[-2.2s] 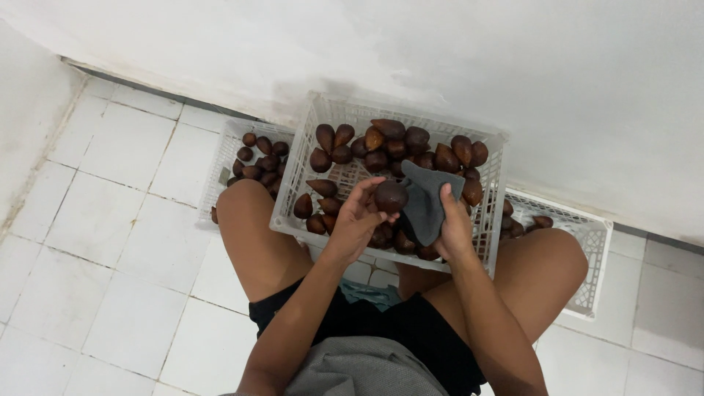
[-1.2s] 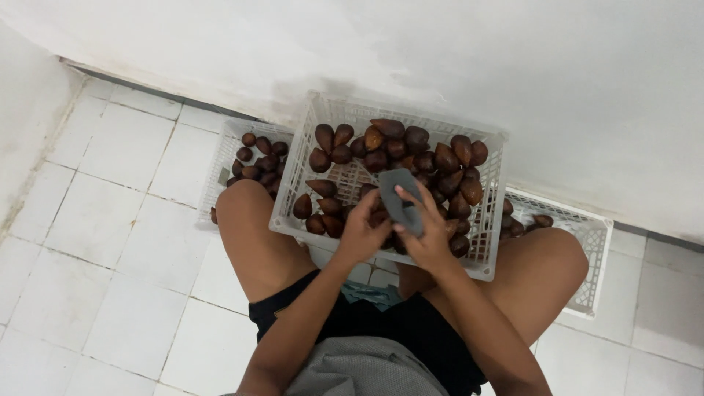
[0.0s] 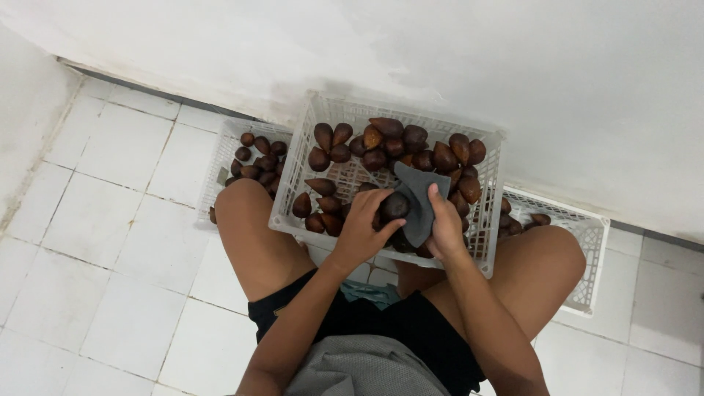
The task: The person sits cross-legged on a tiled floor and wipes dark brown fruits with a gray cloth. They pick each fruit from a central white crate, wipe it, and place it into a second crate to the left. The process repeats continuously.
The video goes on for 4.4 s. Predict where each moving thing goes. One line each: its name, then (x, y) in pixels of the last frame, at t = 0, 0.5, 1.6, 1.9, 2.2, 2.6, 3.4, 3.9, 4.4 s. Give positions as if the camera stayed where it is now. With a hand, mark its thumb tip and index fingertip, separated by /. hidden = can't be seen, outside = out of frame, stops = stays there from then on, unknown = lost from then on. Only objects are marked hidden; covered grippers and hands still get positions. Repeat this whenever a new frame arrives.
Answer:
gray cloth: (420, 198) (421, 192) (444, 193) (422, 197) (426, 197) (421, 197) (429, 197) (425, 198) (463, 185)
round dark brown fruit: (394, 206) (385, 196) (391, 204) (390, 205) (392, 206) (390, 207) (393, 199) (389, 201) (376, 195)
left hand: (402, 220)/(393, 190) (390, 208)/(383, 182) (394, 218)/(392, 189) (395, 219)/(392, 189) (397, 219)/(394, 189) (396, 220)/(392, 189) (398, 211)/(389, 178) (400, 208)/(384, 182) (362, 193)/(382, 180)
right hand: (436, 184)/(415, 188) (419, 206)/(423, 186) (429, 191)/(443, 186) (403, 206)/(420, 188) (409, 206)/(420, 188) (404, 209)/(415, 187) (407, 198)/(421, 180) (405, 201)/(419, 186) (453, 177)/(464, 172)

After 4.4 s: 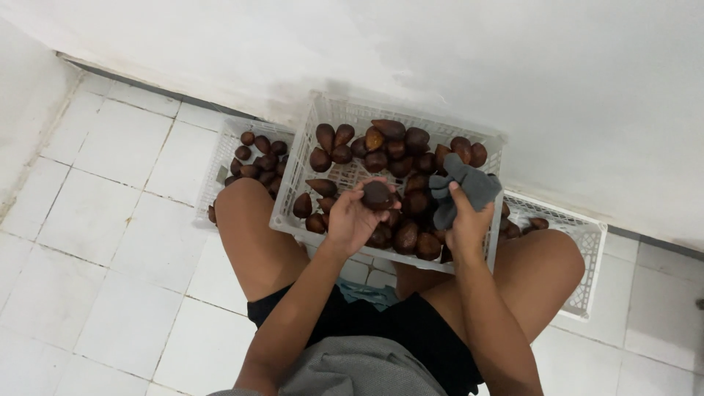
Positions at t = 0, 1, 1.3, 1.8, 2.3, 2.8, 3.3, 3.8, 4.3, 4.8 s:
gray cloth: (464, 187) (465, 186) (465, 186) (463, 186) (462, 187) (460, 186) (453, 188) (452, 188) (450, 187) (406, 202)
round dark brown fruit: (377, 196) (390, 214) (396, 213) (398, 210) (397, 208) (398, 207) (394, 202) (394, 204) (398, 205) (388, 218)
left hand: (363, 193)/(384, 181) (410, 230)/(388, 200) (411, 227)/(407, 194) (407, 226)/(398, 190) (406, 223)/(399, 190) (409, 225)/(397, 187) (406, 216)/(394, 182) (405, 217)/(395, 184) (407, 220)/(397, 186) (404, 228)/(396, 204)
right hand: (454, 179)/(465, 174) (456, 181)/(466, 177) (455, 179)/(465, 175) (453, 180)/(463, 178) (452, 179)/(461, 177) (451, 179)/(460, 177) (470, 181)/(464, 173) (473, 180)/(461, 172) (474, 181)/(465, 171) (402, 214)/(403, 193)

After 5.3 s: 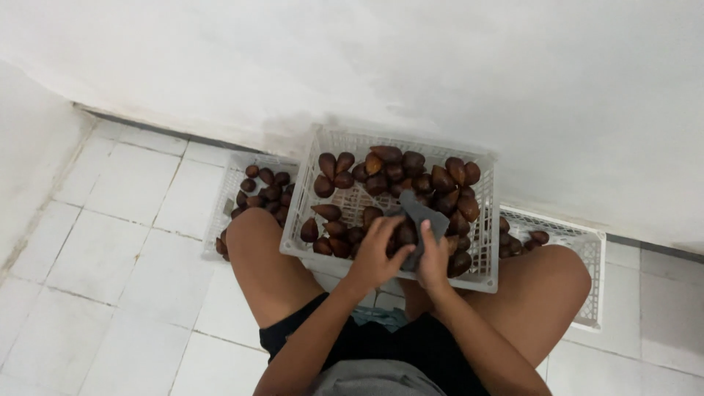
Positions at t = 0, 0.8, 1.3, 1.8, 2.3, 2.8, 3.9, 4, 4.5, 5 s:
gray cloth: (422, 222) (380, 235) (381, 235) (383, 234) (369, 236) (355, 209) (295, 175) (307, 174) (322, 176) (261, 172)
round dark brown fruit: (405, 233) (380, 235) (365, 236) (357, 231) (350, 226) (342, 221) (284, 182) (290, 184) (274, 188) (237, 194)
left hand: (412, 245)/(406, 218) (373, 242)/(368, 217) (377, 249)/(367, 224) (376, 245)/(367, 225) (376, 239)/(366, 217) (350, 228)/(341, 205) (298, 182)/(299, 167) (302, 184)/(300, 175) (274, 194)/(270, 177) (246, 206)/(231, 175)
right hand: (427, 218)/(422, 214) (369, 249)/(381, 220) (372, 251)/(384, 221) (374, 251)/(384, 219) (363, 258)/(363, 224) (338, 192)/(358, 195) (287, 184)/(292, 156) (300, 179)/(314, 155) (326, 167)/(337, 160) (249, 157)/(256, 165)

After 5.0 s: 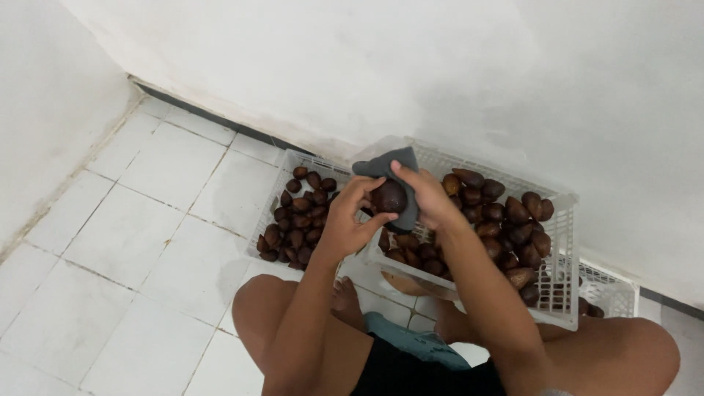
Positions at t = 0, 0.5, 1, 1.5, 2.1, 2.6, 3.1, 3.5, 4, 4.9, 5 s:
gray cloth: (394, 178) (362, 177) (340, 184) (356, 177) (328, 178) (311, 199) (320, 259) (330, 228) (319, 217) (310, 216) (305, 216)
round dark brown fruit: (388, 197) (352, 197) (325, 194) (335, 187) (307, 177) hidden hidden hidden hidden hidden hidden
left hand: (395, 210)/(386, 178) (365, 204)/(352, 182) (340, 196)/(326, 180) (338, 198)/(327, 171) (308, 183)/(295, 171) (272, 198)/(272, 171) (258, 181)/(253, 169) (261, 171)/(255, 159) (253, 159)/(246, 148) (252, 169)/(239, 161) (251, 173)/(238, 165)
right hand: (394, 162)/(381, 170) (359, 184)/(348, 176) (336, 192)/(332, 165) (354, 153)/(349, 158) (329, 152)/(322, 161) (298, 196)/(288, 203) (314, 241)/(318, 252) (314, 214)/(317, 226) (313, 186)/(317, 203) (296, 203)/(297, 210) (298, 203)/(298, 210)

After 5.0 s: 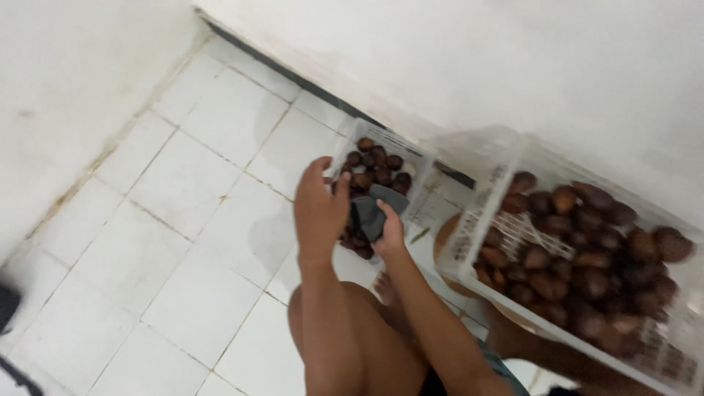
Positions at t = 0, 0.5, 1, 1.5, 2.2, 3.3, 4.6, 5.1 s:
gray cloth: (376, 210) (446, 268) (589, 339) outside outside (677, 321) (695, 325) (670, 299)
pointed reddish-brown fruit: (536, 257) (536, 257) (536, 257) (536, 257) (531, 259) (572, 288) (570, 292) (590, 283)
left hand: (346, 173)/(330, 158) (443, 246)/(448, 241) (569, 349)/(577, 324) (576, 312)/(579, 302) (578, 290)/(561, 281) (645, 323)/(656, 313) (662, 330)/(630, 308) (654, 323)/(636, 296)
right hand: (373, 196)/(368, 201) (448, 273)/(445, 244) (601, 356)/(616, 310) outside outside (670, 348)/(671, 305) outside/(673, 302) outside/(666, 287)

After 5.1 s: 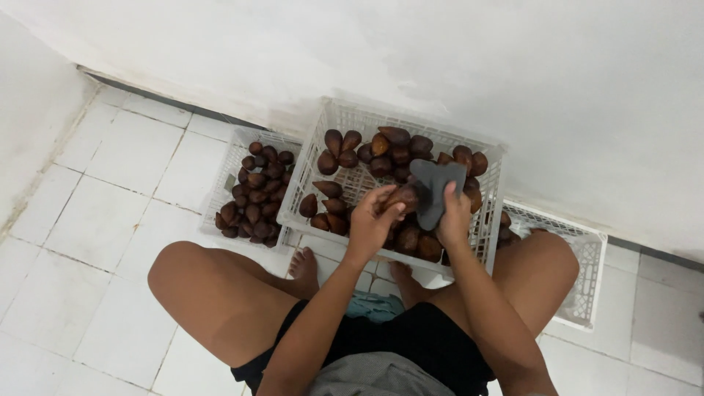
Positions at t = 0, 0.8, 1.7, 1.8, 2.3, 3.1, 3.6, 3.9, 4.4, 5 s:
gray cloth: (435, 188) (410, 204) (426, 200) (427, 201) (442, 191) (422, 197) (408, 210) (444, 191) (428, 203) (460, 190)
pointed reddish-brown fruit: (403, 199) (391, 215) (403, 209) (403, 208) (392, 200) (404, 224) (394, 227) (413, 222) (414, 215) (398, 215)
left hand: (401, 205)/(395, 190) (400, 215)/(395, 209) (400, 214)/(398, 197) (403, 217)/(398, 196) (386, 198)/(391, 184) (415, 237)/(398, 213) (408, 235)/(397, 222) (414, 234)/(406, 218) (412, 226)/(405, 212) (397, 228)/(389, 219)
right hand: (455, 187)/(437, 182) (406, 220)/(405, 188) (441, 186)/(420, 193) (442, 184)/(421, 186) (445, 194)/(441, 184) (418, 189)/(425, 204) (401, 206)/(412, 217) (452, 178)/(445, 201) (447, 170)/(428, 182) (487, 172)/(467, 180)

